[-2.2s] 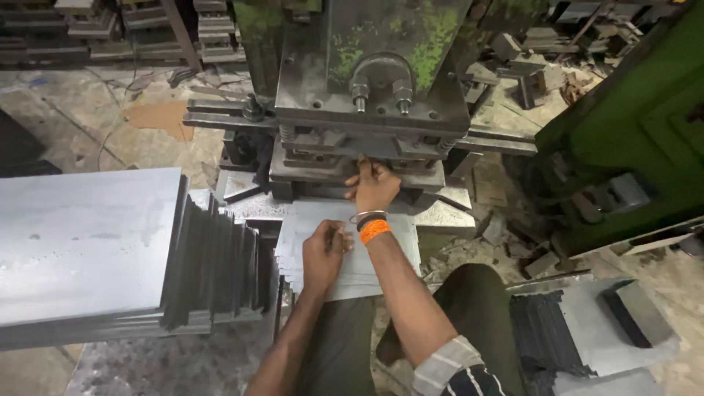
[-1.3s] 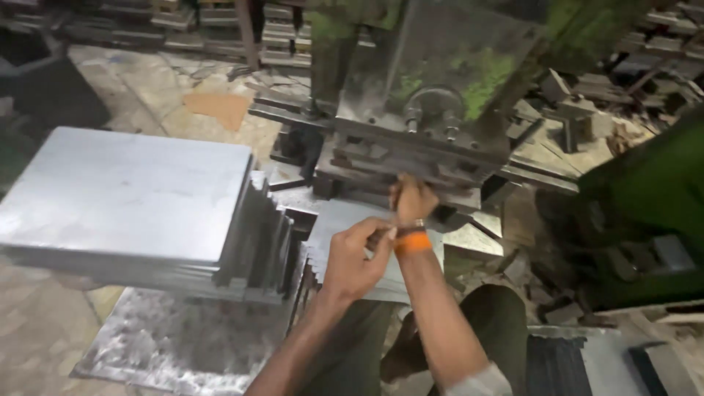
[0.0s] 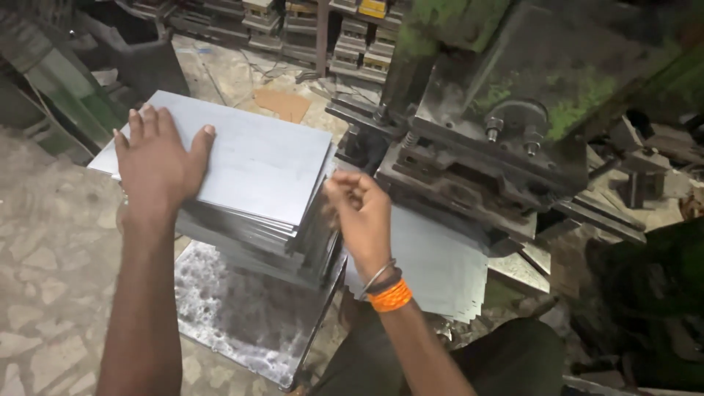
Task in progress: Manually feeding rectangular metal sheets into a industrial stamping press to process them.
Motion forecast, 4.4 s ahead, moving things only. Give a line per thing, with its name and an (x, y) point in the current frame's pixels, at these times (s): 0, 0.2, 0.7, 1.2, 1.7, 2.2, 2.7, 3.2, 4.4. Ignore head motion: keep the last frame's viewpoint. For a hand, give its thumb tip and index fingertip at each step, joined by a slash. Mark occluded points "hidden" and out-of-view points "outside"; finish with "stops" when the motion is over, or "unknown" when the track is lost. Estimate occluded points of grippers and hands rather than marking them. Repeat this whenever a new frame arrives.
grey rectangular metal sheet: (225, 160) (225, 160) (225, 160) (264, 179) (339, 184) (423, 197) (438, 218) (448, 256) (466, 180)
left hand: (206, 130)/(157, 111) (211, 133)/(165, 111) (212, 126)/(171, 111) (261, 148)/(214, 134) (308, 152)/(278, 135) (185, 139)/(175, 118) (222, 164)/(227, 136) (398, 263)/(389, 244) (429, 242)/(434, 241)
right hand: (324, 189)/(329, 176) (338, 140)/(331, 129) (313, 122)/(323, 125) (413, 184)/(384, 197) (422, 236)/(419, 218) (498, 258)/(492, 243) (501, 285)/(511, 293) (503, 306)/(501, 286) (471, 186)/(469, 183)

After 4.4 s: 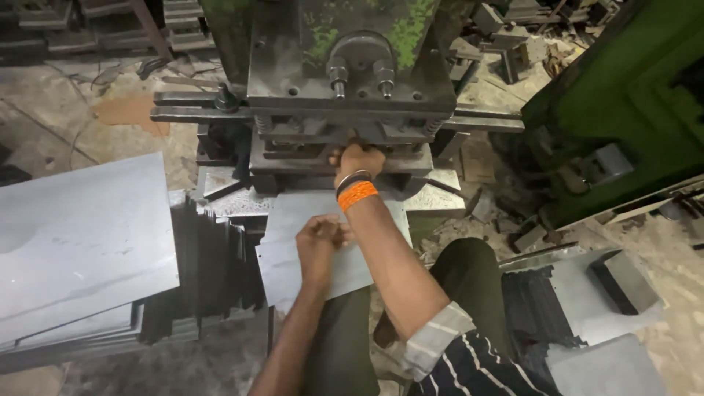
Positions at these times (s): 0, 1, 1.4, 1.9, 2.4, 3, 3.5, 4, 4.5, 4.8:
grey rectangular metal sheet: (347, 137) (347, 130) (345, 134) (352, 133) (336, 225) (346, 238) stops
grey rectangular metal sheet: (72, 240) (72, 240) (72, 240) (72, 240) (72, 240) (126, 221) (342, 209) (362, 220) (350, 165) (355, 135)
grey rectangular metal sheet: hidden hidden hidden hidden hidden hidden outside (64, 253) stops
left hand: (331, 221)/(337, 218) (343, 227)/(350, 226) (345, 228)/(349, 229) (338, 239)/(337, 233) (311, 280)/(308, 288) (95, 240)/(34, 228) (88, 253)/(11, 247) (308, 256)/(291, 236) (279, 180)/(290, 180) (326, 201)/(330, 198)
right hand: (355, 142)/(353, 139) (350, 145)/(347, 153) (349, 149)/(346, 155) (357, 143)/(354, 143) (357, 265)/(353, 292) (153, 260)/(152, 244) (410, 259)/(405, 256) (432, 244)/(432, 233) (356, 182)/(355, 190) (356, 149)/(353, 145)

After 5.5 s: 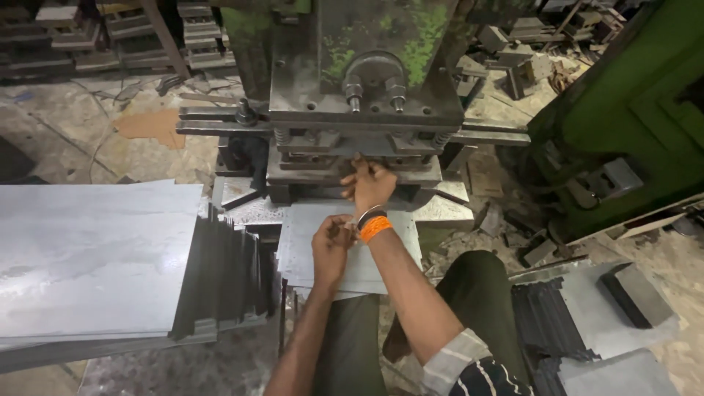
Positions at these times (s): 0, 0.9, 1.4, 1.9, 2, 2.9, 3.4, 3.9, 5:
grey rectangular metal sheet: (359, 146) (355, 145) (360, 151) (350, 212) (343, 249) stops
grey rectangular metal sheet: (86, 259) (86, 259) (86, 259) (86, 259) (75, 255) (211, 226) (366, 260) (356, 186) (348, 131)
grey rectangular metal sheet: hidden hidden hidden hidden hidden (90, 212) (85, 239) stops
left hand: (347, 224)/(351, 218) (344, 225)/(354, 221) (343, 237)/(352, 229) outside (118, 232)/(41, 216) (0, 260)/outside (318, 312)/(284, 285) (311, 205)/(308, 205) (342, 221)/(347, 216)
right hand: (359, 160)/(354, 169) (354, 159)/(349, 169) (363, 157)/(356, 158) (349, 248)/(352, 279) (300, 248)/(292, 269) (319, 217)/(308, 211) (445, 263)/(440, 263) (379, 230)/(382, 220) (353, 149)/(346, 161)

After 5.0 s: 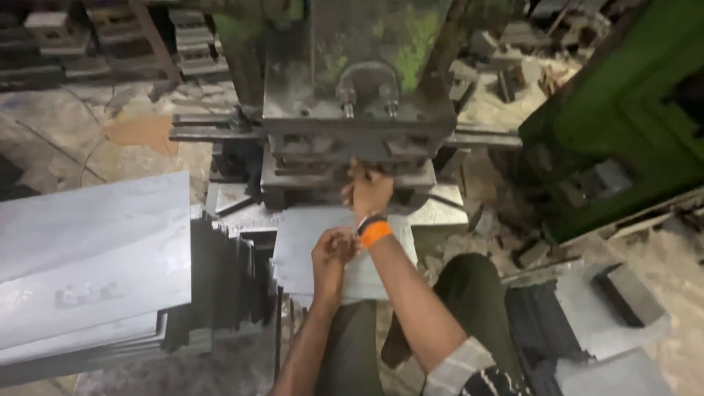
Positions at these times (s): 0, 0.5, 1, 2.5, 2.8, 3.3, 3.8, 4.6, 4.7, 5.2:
grey rectangular metal sheet: (352, 147) (353, 152) (351, 154) hidden (357, 257) stops
grey rectangular metal sheet: (86, 255) (86, 255) (86, 255) (313, 235) (383, 225) (366, 191) (361, 155) (364, 156) (366, 155) (359, 158)
left hand: (347, 238)/(351, 232) (346, 239)/(349, 233) (347, 241)/(352, 234) (192, 269)/(123, 238) (331, 267)/(290, 230) (317, 207)/(307, 200) (346, 236)/(350, 234) stops
right hand: (357, 165)/(350, 177) (358, 174)/(349, 179) (355, 169)/(349, 179) (379, 275)/(367, 239) (439, 259)/(440, 235) (383, 228)/(381, 231) (370, 169)/(362, 166) (371, 169)/(367, 178) (372, 173)/(367, 180) (365, 169)/(360, 178)

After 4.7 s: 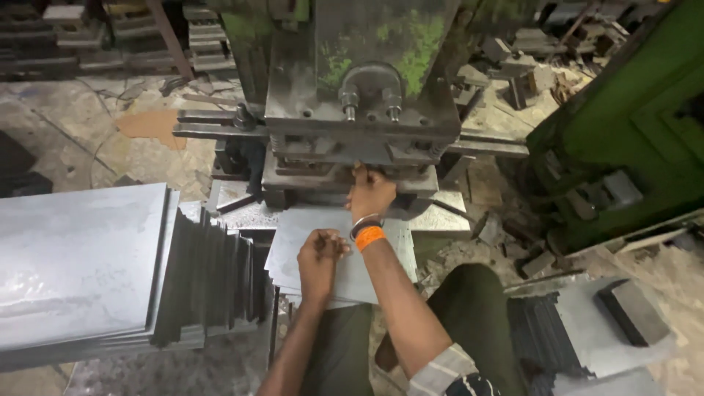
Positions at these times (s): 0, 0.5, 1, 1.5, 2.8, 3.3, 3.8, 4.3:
grey rectangular metal sheet: (359, 151) (351, 154) (358, 165) (337, 261) stops
grey rectangular metal sheet: (62, 264) (62, 264) (62, 264) (62, 264) (238, 206) (356, 211) (350, 153) (352, 144)
left hand: (332, 235)/(341, 235) (329, 236)/(336, 234) (315, 239)/(324, 244) (16, 205)/outside (119, 265)/(67, 233) (299, 223)/(294, 203) (309, 222)/(314, 215) (328, 229)/(335, 226)
right hand: (359, 169)/(354, 176) (352, 165)/(347, 174) (358, 178)/(354, 181) (298, 265)/(301, 288) (330, 229)/(324, 210) (386, 264)/(394, 271) (361, 164)/(344, 169) (353, 154)/(354, 157)

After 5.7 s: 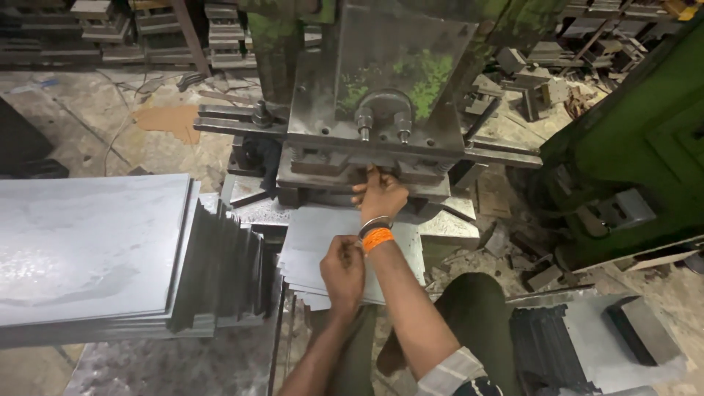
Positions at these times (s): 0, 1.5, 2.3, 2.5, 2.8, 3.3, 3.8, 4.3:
grey rectangular metal sheet: (370, 162) (292, 303) (292, 303) (292, 303) (292, 303) (292, 303) (292, 303) hidden
grey rectangular metal sheet: (79, 247) (114, 234) (105, 238) (113, 240) (117, 237) (111, 238) (99, 206) (379, 246)
left hand: (355, 250)/(360, 241) (9, 246)/outside outside outside outside outside outside (320, 283)/(309, 264)
right hand: (371, 169)/(368, 180) (194, 260)/(195, 275) (151, 277)/(177, 297) (167, 235)/(181, 256) (161, 234)/(184, 244) (162, 232)/(190, 247) (233, 231)/(222, 231) (407, 305)/(409, 289)

